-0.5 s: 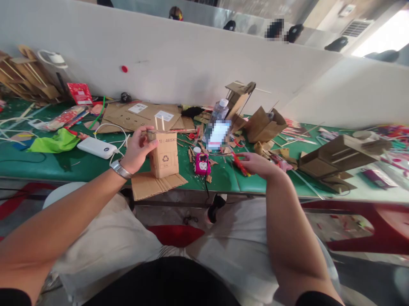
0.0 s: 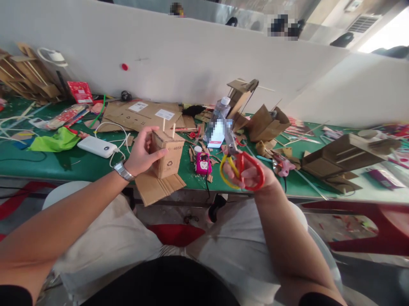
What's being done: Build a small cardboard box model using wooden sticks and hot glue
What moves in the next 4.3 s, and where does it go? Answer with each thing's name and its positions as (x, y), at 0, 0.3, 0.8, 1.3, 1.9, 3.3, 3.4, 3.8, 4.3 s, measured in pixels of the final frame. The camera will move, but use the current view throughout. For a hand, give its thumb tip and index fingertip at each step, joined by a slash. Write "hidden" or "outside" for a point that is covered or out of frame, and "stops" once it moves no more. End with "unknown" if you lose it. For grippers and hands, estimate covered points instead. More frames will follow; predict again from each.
small cardboard box model with two wooden sticks and flat base: (164, 162) (167, 166) (171, 167) stops
scissors with red and yellow handles: (237, 161) (204, 178) (199, 177) (199, 177) (200, 176) (205, 180) stops
left hand: (167, 150)/(159, 130) (171, 157)/(164, 134) (176, 166)/(172, 140) (176, 167)/(172, 141) (177, 169)/(173, 143) (174, 165)/(170, 140) (174, 165)/(170, 140) (174, 165)/(171, 141) (175, 167)/(174, 141)
right hand: (238, 170)/(221, 155) (217, 190)/(195, 185) (202, 179)/(190, 184) (202, 178)/(191, 183) (202, 178)/(191, 183) (207, 179)/(195, 185) (207, 179)/(196, 186) (206, 180)/(199, 188) (202, 180)/(194, 188)

